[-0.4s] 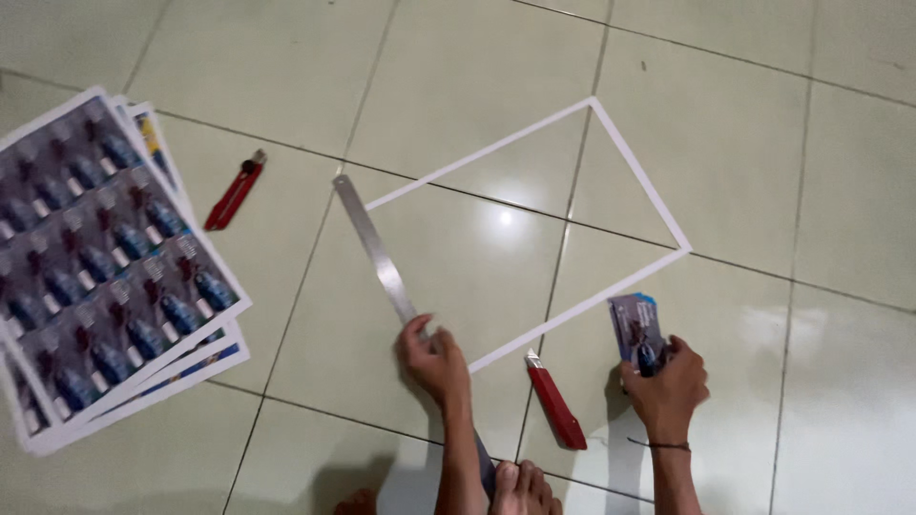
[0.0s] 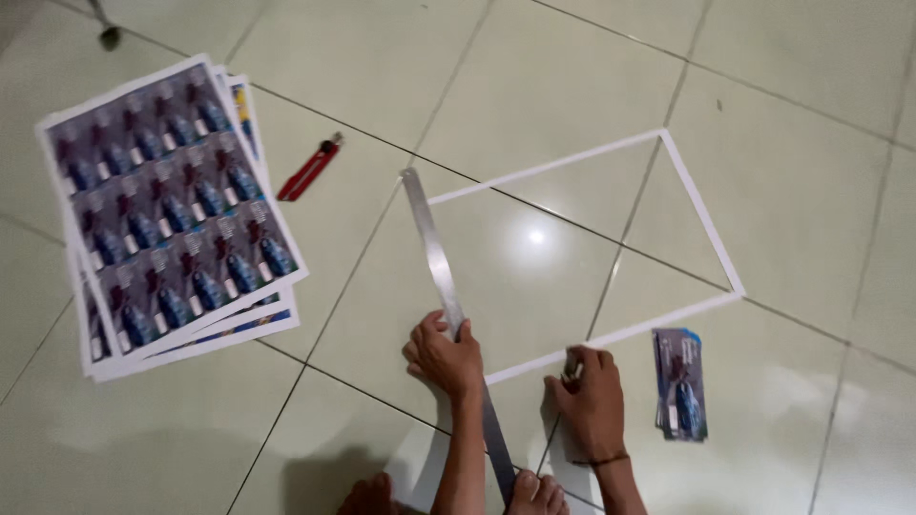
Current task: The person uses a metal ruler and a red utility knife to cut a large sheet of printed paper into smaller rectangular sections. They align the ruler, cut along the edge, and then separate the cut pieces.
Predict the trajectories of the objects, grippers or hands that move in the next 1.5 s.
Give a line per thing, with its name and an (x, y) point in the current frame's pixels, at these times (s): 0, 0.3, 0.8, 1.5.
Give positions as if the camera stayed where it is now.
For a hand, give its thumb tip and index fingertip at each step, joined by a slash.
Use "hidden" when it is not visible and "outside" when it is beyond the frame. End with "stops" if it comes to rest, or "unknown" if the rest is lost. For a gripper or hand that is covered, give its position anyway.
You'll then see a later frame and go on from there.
long metal ruler: (459, 338) (458, 335) (454, 329) (482, 325)
large red utility knife: (575, 401) (580, 425) (587, 430) (587, 430)
left hand: (467, 327)/(442, 317) (465, 330)/(453, 313) (446, 288)/(422, 267) (457, 290)/(463, 268)
right hand: (555, 378)/(572, 354) (557, 369)/(584, 351) (474, 390)/(482, 385) (481, 390)/(502, 370)

